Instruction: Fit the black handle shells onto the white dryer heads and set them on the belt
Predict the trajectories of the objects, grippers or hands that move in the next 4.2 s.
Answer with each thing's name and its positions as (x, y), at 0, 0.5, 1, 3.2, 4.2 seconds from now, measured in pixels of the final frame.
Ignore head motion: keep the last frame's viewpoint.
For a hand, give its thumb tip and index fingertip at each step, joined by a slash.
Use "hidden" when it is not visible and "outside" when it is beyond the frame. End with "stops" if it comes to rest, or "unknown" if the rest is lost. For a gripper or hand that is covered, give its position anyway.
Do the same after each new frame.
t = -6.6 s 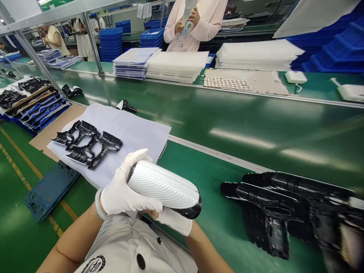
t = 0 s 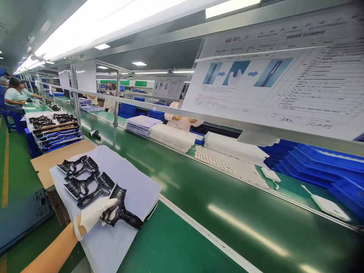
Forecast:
black and white dryer shell half: (118, 208) (116, 206) (124, 212) (137, 213) (151, 238)
black and white dryer shell half: (102, 185) (102, 185) (102, 185) (129, 195) (143, 237)
left hand: (119, 198)/(110, 220) (114, 192)/(108, 218) (120, 195)/(116, 220) (127, 194)/(134, 193) (156, 243)/(156, 210)

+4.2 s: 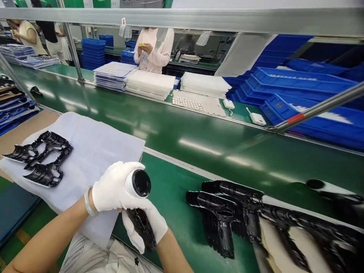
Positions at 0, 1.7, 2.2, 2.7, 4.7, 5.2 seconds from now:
black and white dryer shell half: (143, 199) (168, 204) (168, 204) (162, 201) hidden hidden
black and white dryer shell half: (135, 200) (165, 215) (169, 217) (161, 213) hidden hidden
left hand: (149, 204)/(144, 171) (169, 223)/(160, 174) (171, 215)/(160, 174) (173, 224)/(156, 173) (119, 154)/(128, 162) (7, 170)/(7, 172)
right hand: (135, 195)/(121, 216) (138, 216)/(133, 216) unknown

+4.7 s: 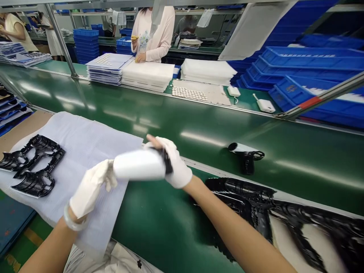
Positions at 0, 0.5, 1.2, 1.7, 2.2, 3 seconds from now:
black and white dryer shell half: (45, 146) (45, 146) (48, 149) (31, 132) (106, 167) (131, 215)
black and white dryer shell half: (35, 183) (35, 183) (31, 179) (100, 161) (117, 182) (138, 217)
left hand: (109, 160)/(121, 166) outside (50, 142)/(58, 139) (22, 133)/(29, 137) (96, 163)/(112, 157) (148, 230)/(143, 184)

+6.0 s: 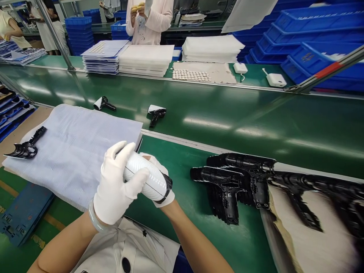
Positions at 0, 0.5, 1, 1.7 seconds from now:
black and white dryer shell half: (142, 182) (142, 185) (149, 188) (146, 190)
black and white dryer shell half: (148, 172) (147, 173) (153, 177) (150, 179)
left hand: (142, 167)/(134, 145) (153, 188)/(123, 141) (136, 174)/(134, 146) (145, 185)/(135, 148)
right hand: (140, 166)/(137, 164) (141, 164)/(141, 166) (145, 159)/(140, 163) (146, 158)/(141, 161)

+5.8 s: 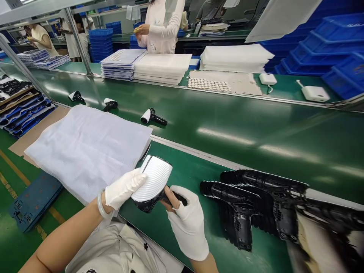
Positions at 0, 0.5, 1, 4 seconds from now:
black and white dryer shell half: (142, 173) (149, 186) hidden (167, 209)
black and white dryer shell half: (155, 182) (164, 187) hidden (173, 197)
left hand: (150, 171)/(162, 172) (157, 174)/(165, 179) (160, 183)/(162, 167) (172, 212)/(163, 164)

